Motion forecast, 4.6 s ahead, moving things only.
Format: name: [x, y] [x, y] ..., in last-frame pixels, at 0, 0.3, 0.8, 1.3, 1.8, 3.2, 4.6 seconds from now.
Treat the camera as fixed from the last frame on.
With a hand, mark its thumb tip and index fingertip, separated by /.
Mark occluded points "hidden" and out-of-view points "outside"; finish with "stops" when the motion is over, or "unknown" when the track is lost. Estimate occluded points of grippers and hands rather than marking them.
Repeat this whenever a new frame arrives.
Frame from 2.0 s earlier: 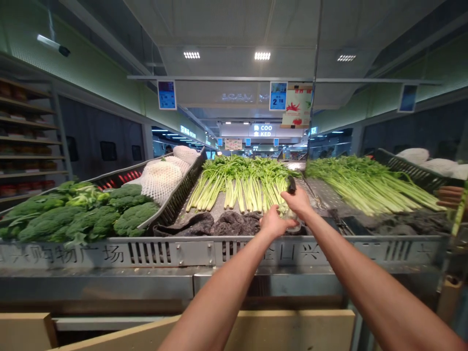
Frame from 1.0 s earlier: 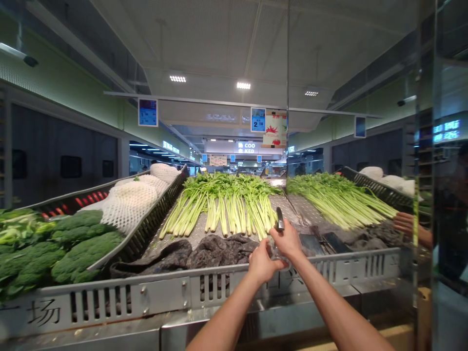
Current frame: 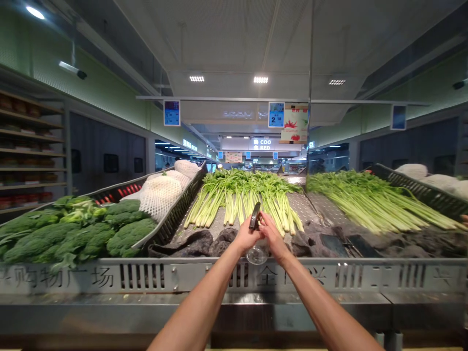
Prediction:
clear spray bottle with black nozzle: [256, 236] [218, 227] [205, 229] [209, 224] [216, 224] [266, 229] [288, 235]
left hand: [263, 232]/[261, 218] [227, 221]/[226, 215] [214, 223]/[213, 217] [217, 218]/[216, 211] [223, 217]/[222, 213] [272, 225]/[270, 219] [295, 231]/[291, 226]
right hand: [262, 224]/[261, 212] [274, 232]/[274, 228] [274, 239]/[273, 236] [274, 240]/[273, 237] [274, 241]/[273, 237] [295, 235]/[294, 228] [301, 232]/[297, 228]

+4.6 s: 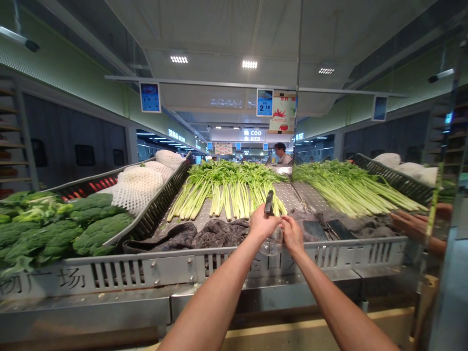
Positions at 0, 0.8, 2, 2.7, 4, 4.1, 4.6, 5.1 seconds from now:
clear spray bottle with black nozzle: [271, 223] [272, 228] [263, 221] [275, 206] [282, 205] stops
left hand: [277, 219]/[273, 215] [281, 224]/[275, 218] [270, 214]/[257, 194] [282, 231]/[266, 215] [289, 229]/[270, 208] [290, 229]/[271, 208] [287, 229]/[269, 209] [289, 230]/[271, 212]
right hand: [284, 220]/[281, 217] [284, 221]/[280, 218] [254, 210]/[255, 198] [270, 192]/[269, 193] [281, 190]/[280, 194] stops

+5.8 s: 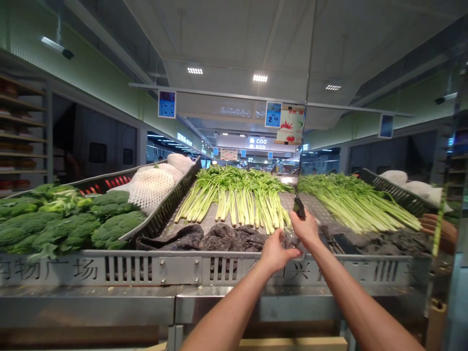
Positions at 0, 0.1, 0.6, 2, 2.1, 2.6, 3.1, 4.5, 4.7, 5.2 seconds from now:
clear spray bottle with black nozzle: [295, 228] [291, 229] [271, 229] [261, 224] [262, 224] [261, 226] [261, 227] [277, 230] [278, 230] [284, 222]
left hand: [301, 255]/[285, 234] [297, 255]/[282, 233] [272, 250]/[263, 230] [264, 248]/[256, 233] [264, 248]/[256, 233] [265, 250]/[255, 236] [266, 250]/[256, 236] [282, 256]/[269, 241] [283, 256]/[271, 243] [288, 241]/[276, 226]
right hand: [292, 212]/[292, 216] [290, 213]/[290, 216] [270, 213]/[270, 213] [260, 214]/[259, 212] [260, 215]/[259, 212] [258, 214]/[258, 213] [259, 215]/[258, 212] [274, 217]/[274, 216] [276, 217]/[277, 217] [280, 206]/[281, 208]

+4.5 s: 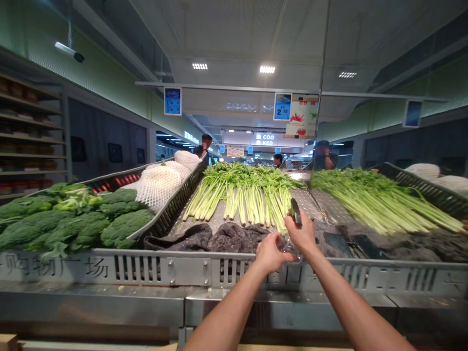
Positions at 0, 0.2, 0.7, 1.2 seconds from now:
clear spray bottle with black nozzle: [291, 230] [292, 230] [299, 222] [292, 222]
left hand: [298, 260]/[283, 242] [300, 260]/[285, 244] [305, 243]/[289, 226] [298, 244]/[284, 225]
right hand: [288, 217]/[288, 215] [290, 216]/[290, 216] [294, 204]/[295, 206] [287, 207]/[289, 206]

